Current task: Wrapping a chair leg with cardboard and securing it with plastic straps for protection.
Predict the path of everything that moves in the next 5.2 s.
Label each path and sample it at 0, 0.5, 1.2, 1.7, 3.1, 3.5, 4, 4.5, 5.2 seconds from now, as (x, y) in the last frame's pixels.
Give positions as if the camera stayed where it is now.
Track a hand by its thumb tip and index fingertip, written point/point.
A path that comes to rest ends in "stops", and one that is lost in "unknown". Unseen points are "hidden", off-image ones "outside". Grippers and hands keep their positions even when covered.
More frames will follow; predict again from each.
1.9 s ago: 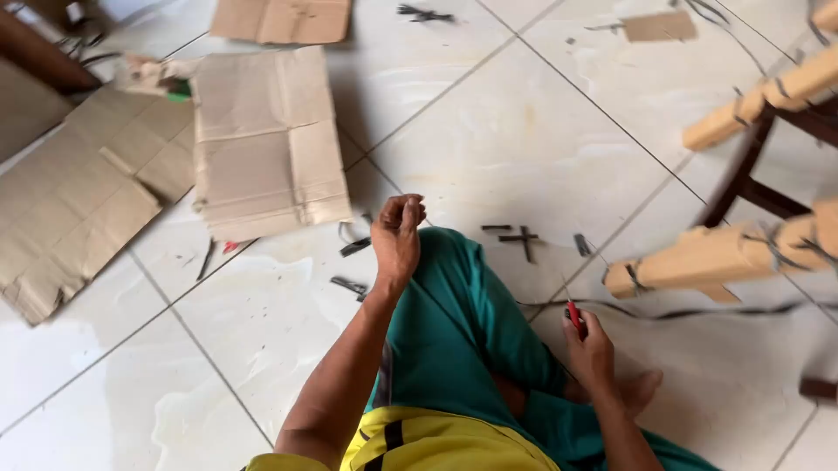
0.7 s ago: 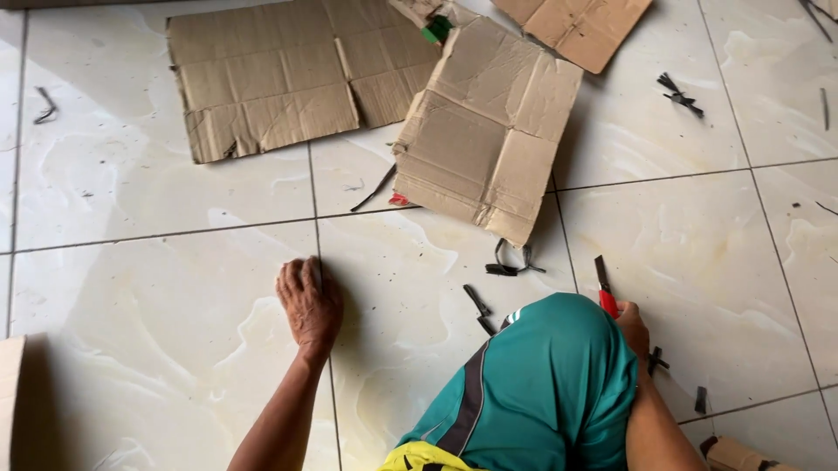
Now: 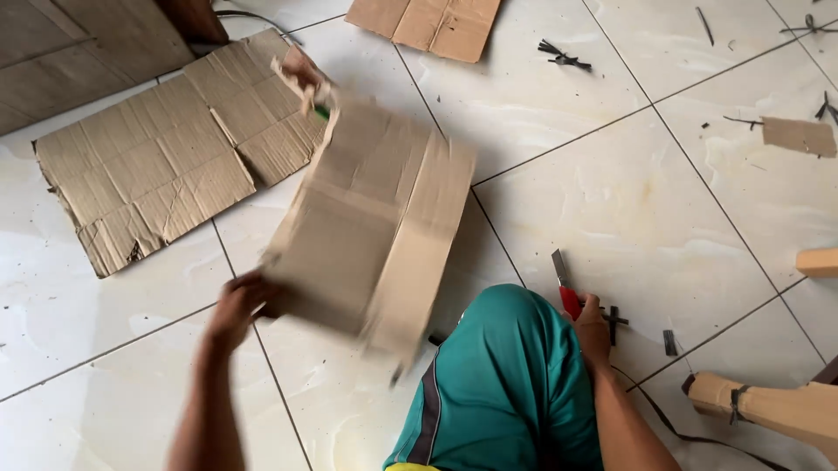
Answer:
red utility knife: (570, 298) (575, 304) (572, 321) (581, 301) (637, 331) stops
large torn cardboard sheet: (369, 222) (222, 397) (236, 374) (358, 253) stops
printed brown cardboard sheet: (426, 22) (426, 22) (426, 22) (426, 22) (684, 213) (741, 372) outside outside outside
cardboard-wrapped wooden chair: (786, 386) (786, 386) (786, 386) (786, 386) (786, 386) (786, 386) outside outside outside
left hand: (264, 288)/(273, 274) (324, 307)/(289, 269) (408, 323)/(373, 277) (436, 256)/(414, 233) (656, 102)/(651, 88) (671, 223)/(693, 166) outside (779, 271)/(800, 252) outside/(805, 464)
right hand: (563, 308)/(581, 296) (569, 315)/(587, 303) (567, 333)/(582, 318) (577, 313)/(590, 297) (694, 290)/(737, 283) (731, 436)/(746, 428) unknown

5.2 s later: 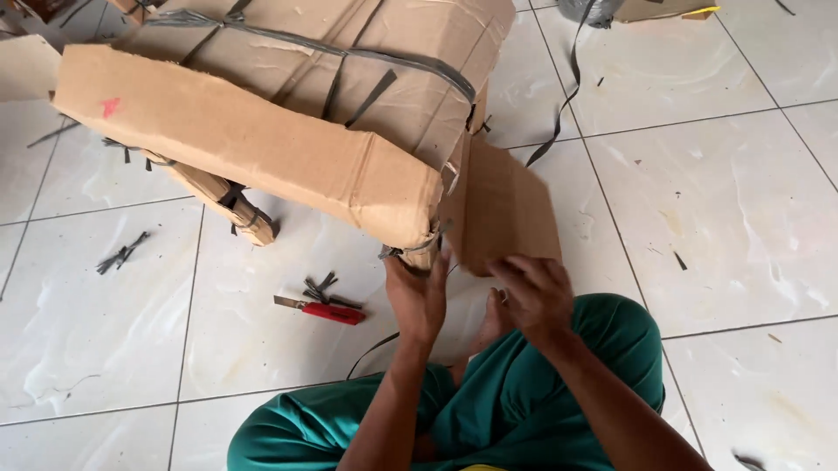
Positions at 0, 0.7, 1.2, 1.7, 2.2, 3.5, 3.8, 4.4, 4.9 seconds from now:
red utility knife: (325, 310) (325, 310) (325, 310) (325, 310) (325, 310) (325, 310) (325, 310) (292, 293) (296, 298)
printed brown cardboard sheet: (504, 209) (410, 284) (380, 308) (377, 286) (406, 247) (444, 233) (452, 263) (461, 281) (461, 281)
cardboard-wrapped wooden chair: (301, 105) (256, 154) stops
left hand: (451, 243)/(416, 252) (317, 322)/(281, 310) (320, 325)/(336, 336) (314, 350)/(337, 349) (339, 304)/(310, 298) (391, 247)/(348, 211) (391, 305)/(386, 302) (331, 315)/(302, 298) (312, 302)/(291, 307)
right hand: (508, 270)/(484, 263) (379, 349)/(362, 324) (471, 288)/(500, 255) (455, 260)/(466, 254) (469, 199)/(478, 197) (505, 188)/(505, 181) (511, 199)/(513, 174) (469, 266)/(463, 250) (536, 242)/(529, 234)

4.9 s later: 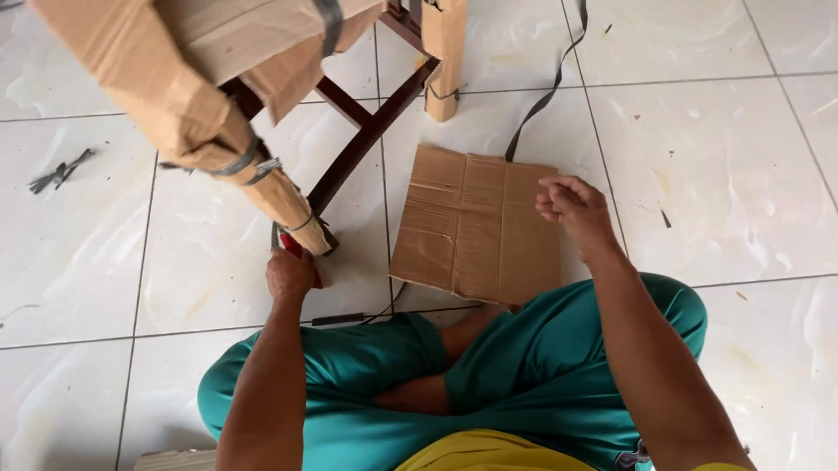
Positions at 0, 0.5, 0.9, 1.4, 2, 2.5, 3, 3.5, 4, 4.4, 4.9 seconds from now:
red utility knife: (291, 247) (397, 345) (517, 307) (570, 287) (569, 279) (567, 269) (564, 261) (566, 260) (561, 257) hidden hidden
printed brown cardboard sheet: (478, 225) (478, 225) (478, 225) (482, 237) (525, 191) (543, 190) (543, 172) (535, 178) (546, 192) (559, 216) (542, 219)
left hand: (307, 253)/(285, 258) (368, 338)/(386, 332) (521, 341)/(514, 321) (425, 291)/(420, 307) (483, 226)/(491, 233) (506, 222)/(512, 228) (518, 220)/(524, 235) (530, 226)/(534, 238) (532, 232)/(531, 246) (543, 250)/(541, 266) (531, 247)/(528, 259)
right hand: (553, 187)/(546, 180) (555, 202)/(541, 215) (507, 319)/(492, 323) (546, 282)/(543, 273) (556, 284)/(528, 276) (558, 274)/(531, 272) (556, 266)/(531, 268) (558, 263)/(532, 269) (554, 261)/(529, 263) (524, 263)/(522, 268) (538, 265)/(527, 273)

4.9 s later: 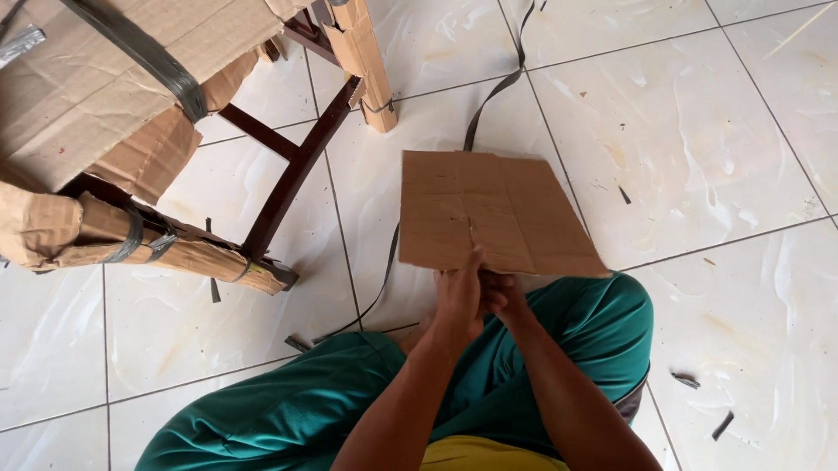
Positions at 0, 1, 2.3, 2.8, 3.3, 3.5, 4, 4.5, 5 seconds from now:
red utility knife: hidden hidden (651, 212) (661, 231) stops
printed brown cardboard sheet: (491, 213) (538, 220) (494, 219) (518, 157) (508, 137) stops
narrow cardboard strip: hidden hidden (400, 207) (366, 211) (429, 126) (434, 150) (362, 205) (284, 226) (279, 221)
cardboard-wrapped wooden chair: (151, 102) (151, 102) (151, 102) (151, 102) (151, 102) (146, 50) (148, 113) (94, 124) (94, 124)
left hand: (477, 248)/(480, 259) (503, 270)/(512, 295) (374, 267)/(385, 271) (322, 272)/(347, 273) (310, 231)/(295, 211) (293, 225)/(272, 187) (258, 269)/(241, 242) (264, 269)/(250, 234) (300, 245)/(246, 204)
right hand: (504, 256)/(492, 268) (573, 278)/(561, 291) (630, 232)/(650, 215) (512, 238)/(495, 211) (476, 127)/(480, 133) (483, 148)/(487, 153) (407, 196)/(410, 199) (341, 210)/(346, 213) (331, 208)/(339, 218)

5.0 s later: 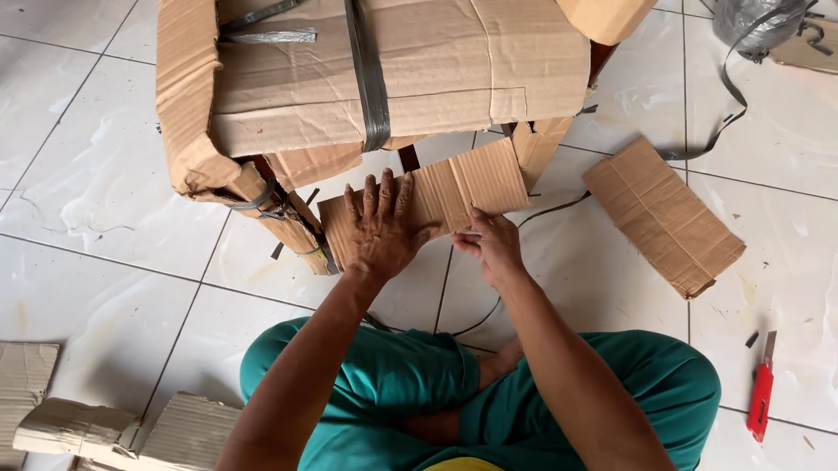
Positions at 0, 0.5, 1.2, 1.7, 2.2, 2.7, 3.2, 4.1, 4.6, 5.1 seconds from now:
long black plastic strap: (550, 209) (550, 209) (550, 209) (550, 209) (550, 209) (550, 209) (550, 209) (550, 209) (550, 209) (521, 258)
left hand: (436, 232)/(410, 174) (433, 229)/(408, 174) (400, 201)/(400, 184) (402, 216)/(399, 180) (375, 218)/(383, 196) (375, 219)/(376, 203) (375, 210)/(367, 213) (370, 220)/(365, 214) (378, 218)/(368, 180) (412, 251)/(429, 214)
right hand: (474, 208)/(475, 220) (442, 214)/(437, 156) (456, 188)/(454, 170) (466, 184)/(463, 180) (472, 184)/(463, 174) (474, 181)/(479, 181) (472, 178)/(477, 178) (470, 187)/(475, 186) (474, 205)/(462, 151) (500, 307)/(488, 295)

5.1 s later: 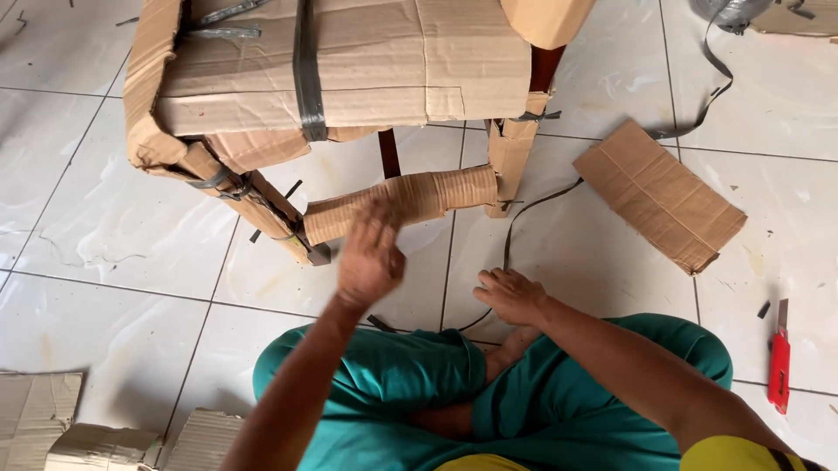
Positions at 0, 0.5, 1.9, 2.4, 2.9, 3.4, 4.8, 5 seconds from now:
long black plastic strap: (508, 249) (471, 253) (496, 201) (485, 186) (476, 212) (471, 220) (508, 246) (502, 254)
left hand: (393, 245)/(405, 207) (448, 276)/(454, 270) (456, 178)/(469, 160) (435, 156)/(433, 162) (440, 164)/(437, 169) (444, 170)/(441, 176) (474, 193)/(478, 183) (476, 193)/(478, 183)
right hand: (492, 299)/(480, 288) (470, 264)/(474, 268) (503, 205)/(486, 220) (513, 210)/(509, 196) (478, 252)/(468, 248) (444, 227)/(442, 233) (471, 216)/(469, 222) (472, 217)/(471, 225)

